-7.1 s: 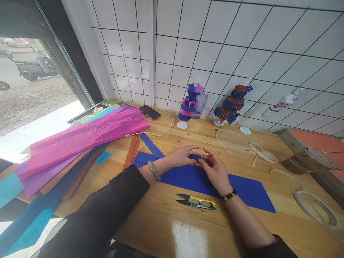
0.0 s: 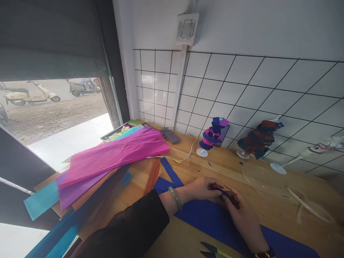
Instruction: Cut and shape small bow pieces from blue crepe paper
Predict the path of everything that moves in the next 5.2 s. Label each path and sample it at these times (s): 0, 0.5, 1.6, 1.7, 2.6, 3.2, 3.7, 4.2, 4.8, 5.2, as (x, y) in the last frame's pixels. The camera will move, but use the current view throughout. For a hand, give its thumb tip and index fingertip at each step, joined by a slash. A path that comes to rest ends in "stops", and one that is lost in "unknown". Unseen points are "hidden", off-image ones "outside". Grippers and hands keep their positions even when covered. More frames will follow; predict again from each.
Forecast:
small folded blue crepe paper piece: (221, 191) (224, 200) (230, 203) (229, 200) (223, 186) (236, 202) (240, 213) stops
yellow and black thread snips: (216, 252) (216, 252) (216, 252) (216, 252) (213, 250) (258, 217) (261, 221) (258, 219) (253, 217) (252, 218)
left hand: (223, 196)/(225, 190) (227, 203)/(227, 202) (239, 205)/(235, 208) (241, 208)/(238, 207) (227, 189)/(224, 190) (240, 206)/(234, 208) (246, 217)/(236, 215) (249, 219)/(236, 214) stops
right hand: (225, 196)/(225, 187) (230, 205)/(229, 194) (235, 212)/(231, 199) (238, 212)/(234, 199) outside (249, 215)/(244, 207) (246, 213)/(245, 220) (246, 213)/(242, 217) stops

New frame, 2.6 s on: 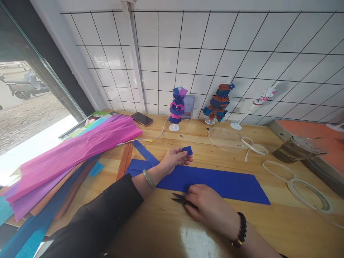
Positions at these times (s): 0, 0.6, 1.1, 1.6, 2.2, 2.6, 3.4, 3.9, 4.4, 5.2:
small folded blue crepe paper piece: (187, 150) (196, 160) (199, 167) (198, 167) (198, 166) (199, 165) (193, 158) (192, 156) (196, 162) (193, 163)
yellow and black thread snips: (185, 201) (216, 166) (218, 168) (216, 167) (213, 168) (212, 168) (208, 164) (201, 164) (211, 168) (207, 166)
left hand: (189, 152)/(189, 154) (198, 161)/(196, 165) (202, 168)/(198, 170) (204, 169)/(198, 169) (203, 171)/(197, 170) (204, 170)/(198, 168) (198, 160)/(197, 161) (196, 157)/(194, 159) (200, 165)/(198, 168) (201, 165)/(199, 166)
right hand: (188, 205)/(188, 208) (204, 165)/(204, 162) (203, 165)/(204, 171) (202, 165)/(203, 170) (200, 166)/(202, 169) (201, 166)/(202, 169) (208, 162)/(200, 164) (205, 163)/(197, 165) (200, 167)/(198, 170) (199, 166)/(198, 169)

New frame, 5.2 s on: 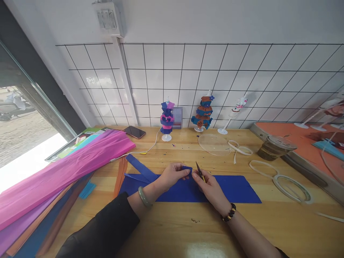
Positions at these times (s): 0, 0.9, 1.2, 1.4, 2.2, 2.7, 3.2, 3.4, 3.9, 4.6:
yellow and black thread snips: (200, 173) (197, 171) (195, 170) (194, 170) (195, 175) stops
left hand: (193, 172)/(192, 173) (190, 169)/(190, 171) (188, 166)/(188, 167) (189, 167)/(189, 167) (192, 173)/(192, 171) (192, 174)/(192, 172) (192, 174)/(192, 173) (192, 174)/(193, 173) stops
right hand: (192, 173)/(192, 177) (198, 170)/(194, 178) (196, 171)/(194, 178) (196, 171)/(196, 179) (194, 174)/(194, 182) (194, 175)/(193, 183) (195, 176)/(197, 184) (195, 176)/(197, 184) (196, 176)/(196, 184) (194, 177)/(194, 184)

